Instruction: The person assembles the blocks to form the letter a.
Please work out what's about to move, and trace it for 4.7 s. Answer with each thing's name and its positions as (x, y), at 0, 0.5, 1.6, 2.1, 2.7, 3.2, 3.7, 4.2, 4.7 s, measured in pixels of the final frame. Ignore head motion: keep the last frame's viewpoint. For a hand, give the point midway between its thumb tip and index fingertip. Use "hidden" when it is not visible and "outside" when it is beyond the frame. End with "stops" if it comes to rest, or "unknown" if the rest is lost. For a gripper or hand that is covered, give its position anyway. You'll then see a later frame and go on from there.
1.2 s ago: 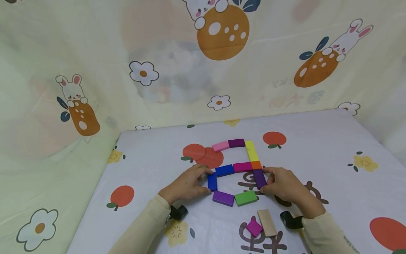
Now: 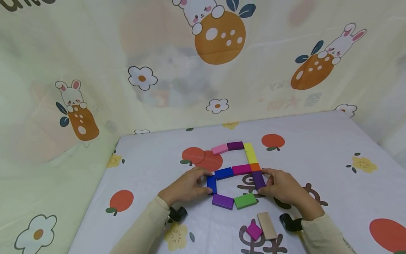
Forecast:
small magenta square block: (254, 231) (254, 231) (254, 231) (263, 204) (266, 198) stops
left hand: (219, 181) (230, 174) (229, 174) (229, 174) (228, 174) (229, 174) (229, 174) (229, 176) (244, 201)
right hand: (265, 179) (266, 179) (257, 233) (267, 206) (272, 197) (272, 196) (270, 197) (274, 210) (278, 223)

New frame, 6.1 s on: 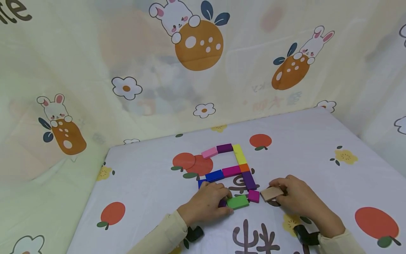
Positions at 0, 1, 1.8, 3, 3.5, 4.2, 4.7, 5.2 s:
left hand: (238, 203) (239, 204) (238, 204) (239, 204) (239, 205) (217, 179) stops
right hand: (276, 190) (276, 189) (278, 188) (279, 188) (279, 189) (278, 188) (272, 184) (251, 194)

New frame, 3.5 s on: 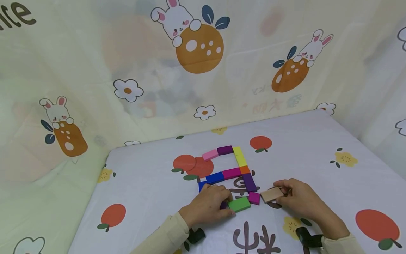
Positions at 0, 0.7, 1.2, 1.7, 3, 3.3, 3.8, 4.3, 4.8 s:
left hand: (239, 206) (217, 181) (215, 179) (216, 178) (223, 203) (223, 201) (224, 175) (229, 175) (228, 175)
right hand: (279, 191) (278, 190) (273, 186) (251, 196) (246, 200) (246, 199) (263, 192) (273, 194) (274, 194)

